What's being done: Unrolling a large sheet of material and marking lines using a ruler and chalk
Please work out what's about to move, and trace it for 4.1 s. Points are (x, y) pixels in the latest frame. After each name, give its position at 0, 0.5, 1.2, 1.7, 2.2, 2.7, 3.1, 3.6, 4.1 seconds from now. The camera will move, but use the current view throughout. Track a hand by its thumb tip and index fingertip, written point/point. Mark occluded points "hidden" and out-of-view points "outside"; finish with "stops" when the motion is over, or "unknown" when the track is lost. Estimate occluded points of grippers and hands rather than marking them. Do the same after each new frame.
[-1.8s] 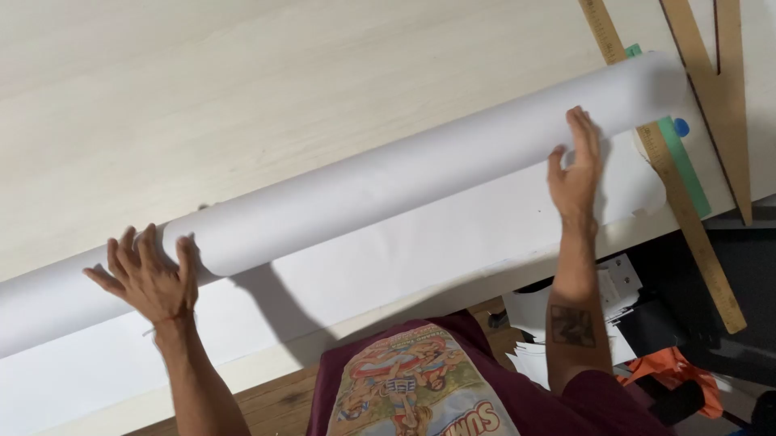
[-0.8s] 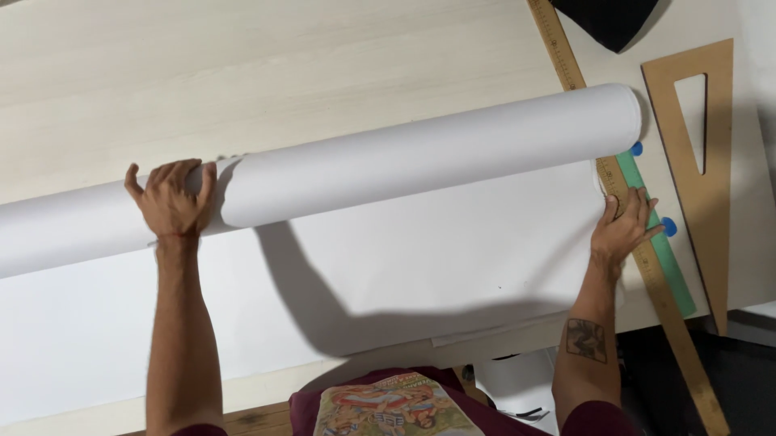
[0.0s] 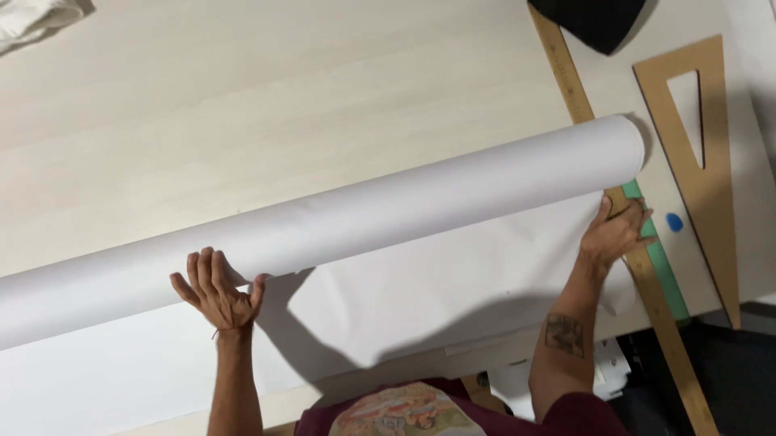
large roll of white material: (327, 226) (325, 237) (336, 158) (332, 119) (314, 96) (320, 98) (283, 121) stops
green plastic ruler: (650, 233) (655, 250) (657, 227) stops
long wooden ruler: (626, 224) (637, 241) (631, 214) stops
blue tailor's chalk: (638, 153) (638, 153) (638, 153) (638, 153) (646, 148) (712, 154) (702, 192) (690, 237) (675, 206)
left hand: (262, 275)/(215, 252) (272, 290)/(221, 272) (245, 176)/(223, 160) (285, 143)/(246, 105) (275, 89)/(250, 82) (282, 97)/(252, 64) (339, 207)/(318, 183) (346, 264)/(332, 247) (329, 274)/(316, 258)
right hand: (607, 195)/(636, 197) (620, 216)/(638, 221) (668, 202)/(672, 204) (669, 221)/(672, 207) (651, 150)/(655, 142) (708, 141)/(732, 125) (644, 245)/(674, 248) (663, 212)/(670, 218) (655, 198)/(669, 191)

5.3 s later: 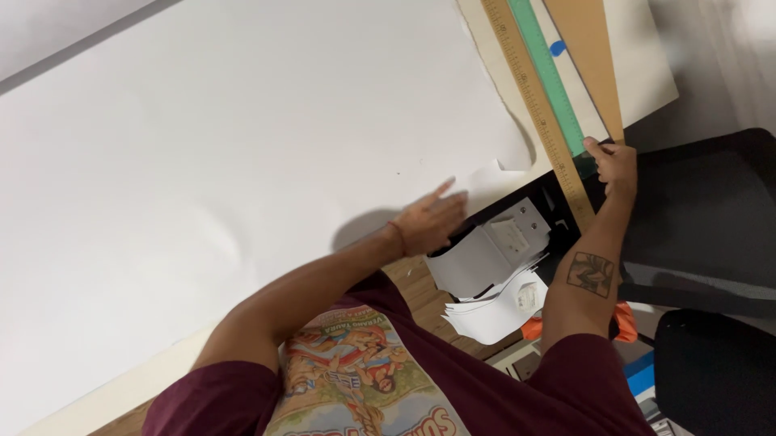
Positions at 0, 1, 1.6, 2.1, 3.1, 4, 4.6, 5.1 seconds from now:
green plastic ruler: (546, 67) outside (146, 336) (58, 395) outside outside outside outside
blue tailor's chalk: hidden hidden (242, 273) (138, 331) hidden hidden hidden outside
left hand: (453, 242)/(470, 214) (420, 250)/(425, 227) (221, 408)/(211, 391) outside outside outside outside outside
right hand: (582, 136)/(590, 151) (562, 76)/(571, 86) (208, 302)/(221, 306) (101, 367)/(131, 356) (7, 425)/(33, 413) outside outside outside

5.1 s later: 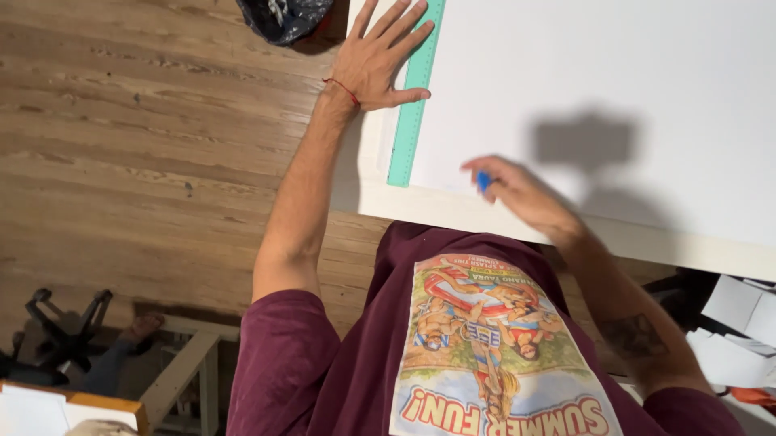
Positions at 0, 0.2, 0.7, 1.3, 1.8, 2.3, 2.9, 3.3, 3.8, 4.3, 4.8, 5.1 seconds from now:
green plastic ruler: (417, 79) (418, 69) (415, 41) (415, 41) (415, 40) (414, 40) (414, 41) (419, 25) stops
blue tailor's chalk: (484, 180) (510, 93) outside outside outside outside outside outside outside outside outside outside
left hand: (432, 98)/(433, 23) (429, 101)/(431, 24) (425, 100)/(423, 25) (424, 95)/(422, 26) (424, 96)/(421, 28) (424, 98)/(421, 30) (424, 96)/(422, 28) (429, 80)/(426, 13) stops
right hand: (488, 192)/(465, 170) (501, 99)/(504, 75) outside outside outside outside outside outside outside outside outside outside

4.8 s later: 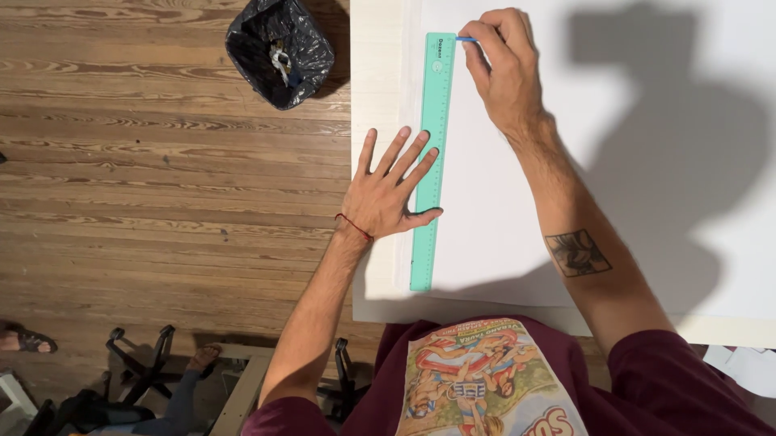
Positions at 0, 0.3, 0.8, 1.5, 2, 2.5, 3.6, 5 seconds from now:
green plastic ruler: (430, 160) (429, 163) (427, 161) (422, 183) (530, 197) (565, 223) (567, 198) (568, 187)
blue tailor's chalk: (466, 40) (459, 41) (460, 39) (595, 138) (551, 285) hidden (668, 125) (617, 67)
left hand: (445, 210)/(437, 150) (447, 210)/(435, 151) (446, 211)/(433, 150) (444, 222)/(432, 164) (542, 235)/(543, 178) (579, 254)/(580, 175) (577, 246)/(581, 172) (577, 247)/(577, 177)
right hand: (471, 38)/(465, 34) (471, 40)/(462, 37) (476, 40)/(460, 37) (584, 137)/(593, 136) (553, 289)/(548, 281) (578, 334)/(566, 329) (664, 126)/(662, 122) (623, 65)/(624, 61)

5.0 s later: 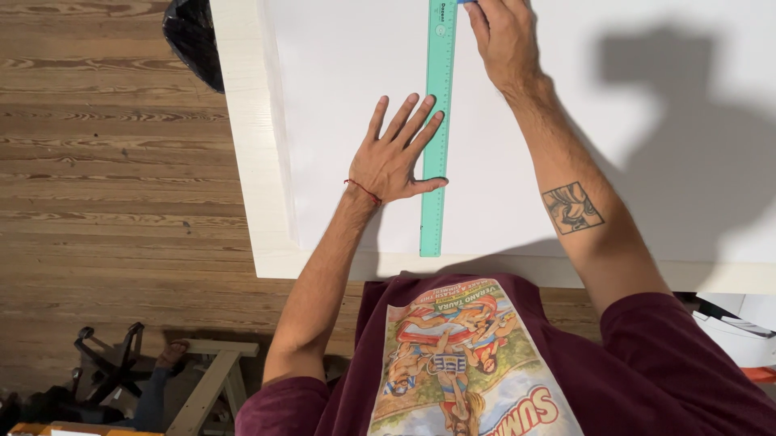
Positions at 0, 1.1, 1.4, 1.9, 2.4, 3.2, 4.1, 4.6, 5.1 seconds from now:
green plastic ruler: (436, 124) (438, 111) (438, 114) (438, 118) (435, 120) (432, 125) (471, 168) (613, 162) (619, 163)
blue tailor's chalk: (466, 2) (469, 3) (469, 4) outside outside outside (640, 178) (609, 277) (647, 227)
left hand: (452, 183)/(442, 113) (451, 170)/(443, 101) (451, 172)/(443, 101) (451, 171)/(443, 100) (452, 173)/(438, 103) (449, 175)/(436, 103) (490, 208)/(479, 143) (623, 194)/(633, 122) (629, 191)/(638, 120)
right hand: outside (471, 3)/(467, 2) (474, 2)/(469, 6) outside outside outside (634, 176)/(638, 169) (610, 277)/(603, 269) (602, 278)/(603, 278)

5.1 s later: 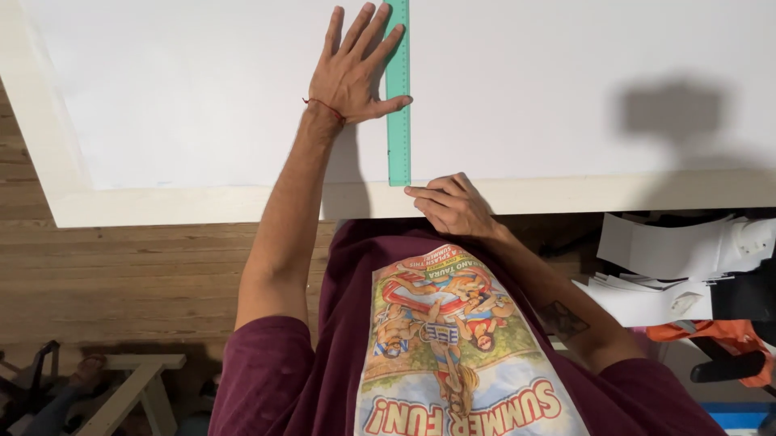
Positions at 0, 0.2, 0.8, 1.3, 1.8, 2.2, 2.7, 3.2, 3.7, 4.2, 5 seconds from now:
green plastic ruler: (398, 73) (399, 71) (397, 47) (395, 45) (396, 47) (397, 45) (395, 38) stops
blue tailor's chalk: (432, 136) (439, 108) (463, 10) outside outside outside outside outside outside outside outside
left hand: (414, 102)/(403, 25) (415, 102)/(404, 23) (413, 100)/(402, 22) (412, 99)/(401, 26) (413, 102)/(401, 29) (414, 101)/(402, 28) (412, 92)/(401, 20) stops
right hand: (417, 203)/(419, 203) (417, 202)/(415, 198) (457, 9)/(456, 13) outside outside outside outside outside outside outside outside

